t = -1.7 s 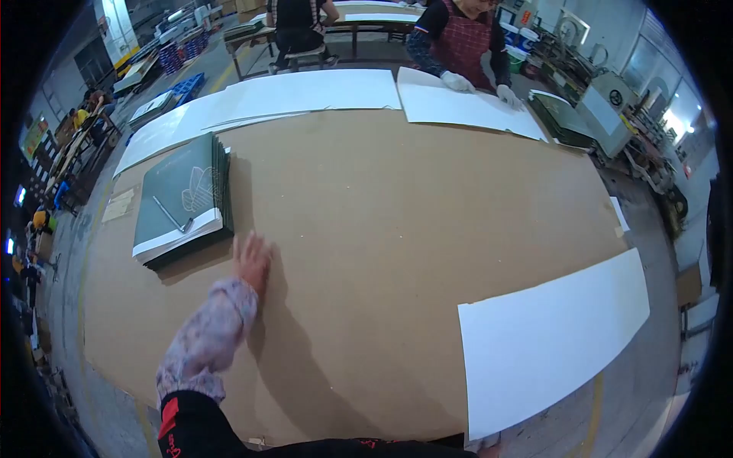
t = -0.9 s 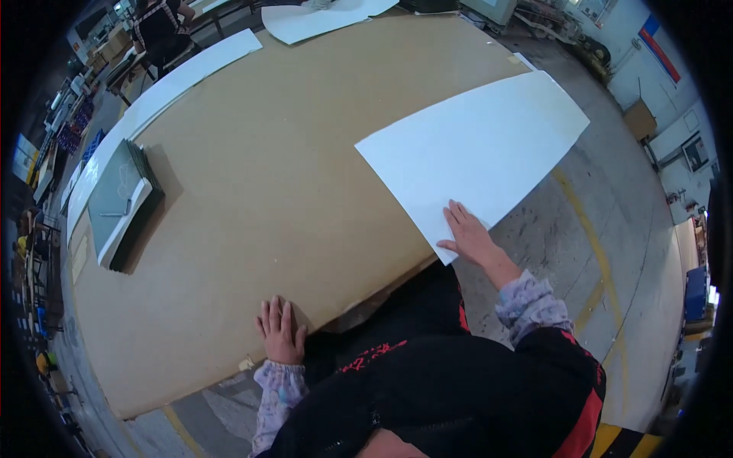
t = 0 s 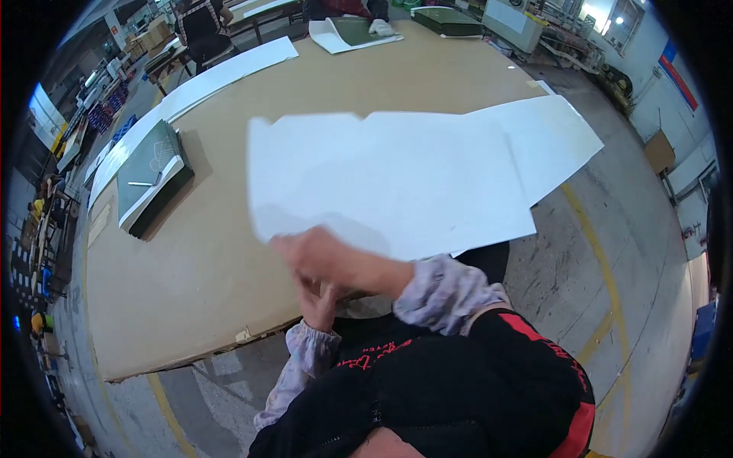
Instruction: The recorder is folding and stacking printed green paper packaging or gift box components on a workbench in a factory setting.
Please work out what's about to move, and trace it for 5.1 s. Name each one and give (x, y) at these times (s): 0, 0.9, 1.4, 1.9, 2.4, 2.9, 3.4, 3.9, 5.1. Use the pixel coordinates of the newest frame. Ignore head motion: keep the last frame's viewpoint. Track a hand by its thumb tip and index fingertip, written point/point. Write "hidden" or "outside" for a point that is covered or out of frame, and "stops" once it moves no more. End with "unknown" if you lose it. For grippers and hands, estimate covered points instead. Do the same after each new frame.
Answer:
green and white paper bag sheet: (389, 183) (394, 114) (392, 109) (408, 115) (409, 115) (404, 121) (442, 159) (409, 193) (317, 137)
left hand: (333, 282)/(302, 258) (353, 217)/(349, 197) (383, 177)/(368, 168) (253, 163)/(217, 155) (360, 181)/(370, 185) (373, 184)/(364, 177) (378, 246)/(391, 200) (383, 160)/(360, 130) (403, 233)/(398, 181)
right hand: (288, 255)/(285, 249) (438, 177)/(453, 175) (429, 170)/(438, 129) (445, 174)/(453, 137) (435, 167)/(434, 135) (424, 168)/(425, 135) (426, 233)/(412, 228) (393, 252)/(381, 248) (454, 189)/(446, 180)

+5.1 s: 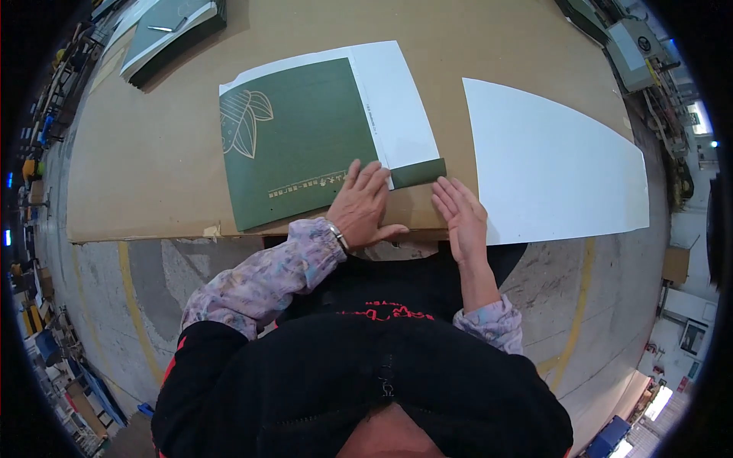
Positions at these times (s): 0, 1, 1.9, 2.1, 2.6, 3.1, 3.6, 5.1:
green and white paper bag sheet: (321, 135) (332, 109) (337, 97) (336, 100) (336, 108) (335, 110) stops
left hand: (407, 232)/(402, 180) (406, 232)/(415, 212) (382, 179)/(387, 199) (382, 183)/(387, 204) (384, 183)/(387, 206) stops
right hand: (458, 189)/(450, 180) (427, 186)/(448, 143) (405, 202)/(424, 157) (401, 203)/(418, 156) (405, 201)/(418, 153) (404, 201)/(415, 154) (403, 201)/(414, 154) (405, 188)/(414, 146)

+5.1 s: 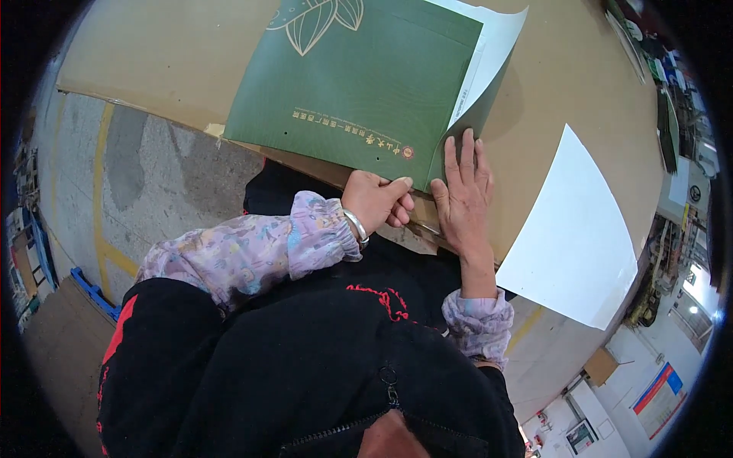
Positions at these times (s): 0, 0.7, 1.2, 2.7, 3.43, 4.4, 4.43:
green and white paper bag sheet: (364, 86) (361, 87) (361, 83) (359, 63) (366, 68) (385, 59) (388, 61)
left hand: (410, 178)/(408, 204) (411, 181)/(408, 208) (412, 183)/(410, 208) (391, 166)/(404, 117) unknown
right hand: (430, 182)/(449, 140) (445, 153)/(462, 113) (450, 131)/(470, 95) (471, 97)/(484, 64) (474, 84)/(490, 55) (414, 127)/(439, 83) (410, 138)/(435, 94)

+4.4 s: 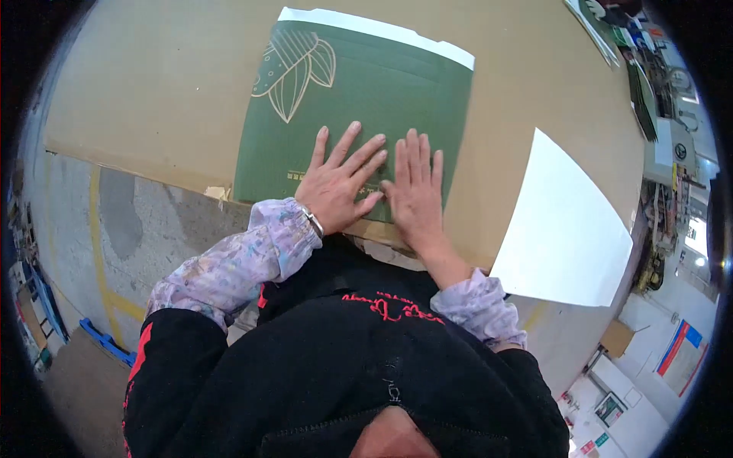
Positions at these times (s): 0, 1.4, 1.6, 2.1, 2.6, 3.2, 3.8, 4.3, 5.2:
green and white paper bag sheet: (357, 114) (327, 145) stops
green and white paper bag sheet: (561, 227) (503, 171) (494, 164) (481, 170) (440, 135) (375, 111) (391, 118) (391, 118) (393, 113)
left hand: (377, 195)/(382, 153) (407, 204)/(408, 166) (385, 207)/(398, 178) (355, 179)/(367, 147) (349, 196)/(370, 161) (282, 158)/(293, 158) (345, 185)/(339, 177) (228, 132)/(220, 97) (363, 175)/(351, 162)
right hand: (389, 168)/(406, 126) (374, 167)/(381, 136) (364, 177)/(370, 150) (312, 167)/(317, 148) (377, 214)/(388, 164) (426, 203)/(428, 193) (411, 193)/(431, 196) (413, 176)/(432, 140) (412, 173)/(432, 138)

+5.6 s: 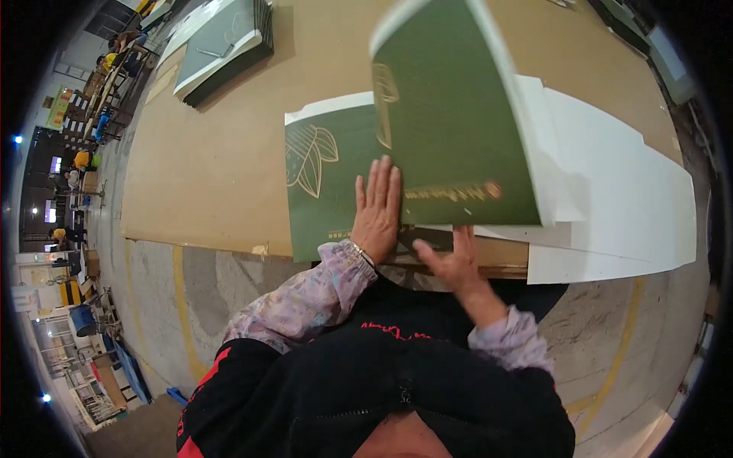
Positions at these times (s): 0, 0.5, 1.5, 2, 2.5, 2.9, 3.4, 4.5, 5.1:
green and white paper bag sheet: (458, 132) (468, 144) (363, 156) (350, 175) (356, 175) (337, 181) (334, 183) (333, 198) (334, 198)
left hand: (394, 212)/(387, 167) (445, 137)/(416, 93) (399, 259)/(392, 207) (440, 270)/(440, 218) (447, 267)/(448, 218) (438, 273)/(438, 258) (388, 230)/(405, 230) (399, 246)/(408, 263) (401, 246)/(408, 268)
right hand: (431, 229)/(448, 200) (469, 206)/(460, 198) (432, 201)/(429, 201) (501, 236)/(499, 225) (474, 226)/(482, 199) (450, 221)/(433, 180) (441, 240)/(425, 213) (423, 252)/(406, 216) (422, 253)/(406, 216)

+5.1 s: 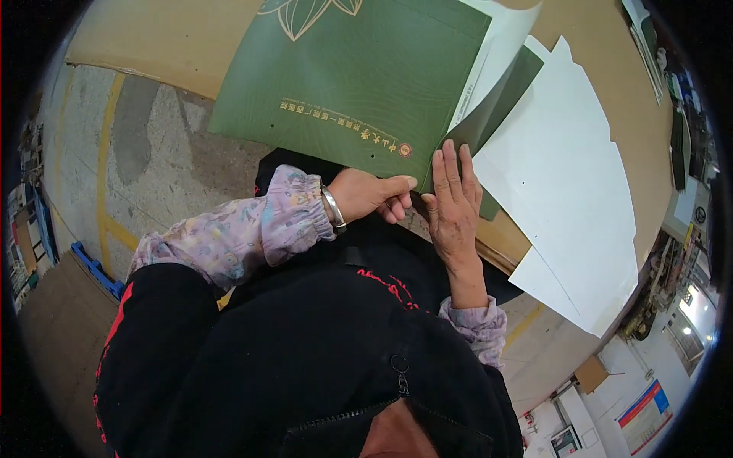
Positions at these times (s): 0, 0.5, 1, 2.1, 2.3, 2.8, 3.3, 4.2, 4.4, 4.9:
green and white paper bag sheet: (357, 78) (359, 78) (358, 81) (360, 80) (360, 70) (371, 62) (415, 65) (397, 95) stops
green and white paper bag sheet: (559, 177) (559, 177) (559, 177) (559, 177) (559, 177) (559, 177) (570, 181) (543, 114) (469, 88) (406, 56)
left hand: (411, 178)/(404, 205) (412, 179)/(405, 207) (414, 180)/(406, 210) (420, 188)/(408, 211) (415, 188)/(405, 213) (412, 181)/(406, 205) (411, 175)/(403, 198) (426, 231)/(436, 215) (319, 81)/(345, 76) (280, 144)/(291, 128)
right hand: (424, 195)/(438, 151) (424, 196)/(438, 151) (439, 165)/(449, 124) (471, 81)/(487, 50) (467, 73)/(483, 44) (451, 54)/(477, 28) (506, 214)/(544, 187) (486, 148)/(495, 122) (364, 156)/(359, 120) (464, 179)/(468, 168)

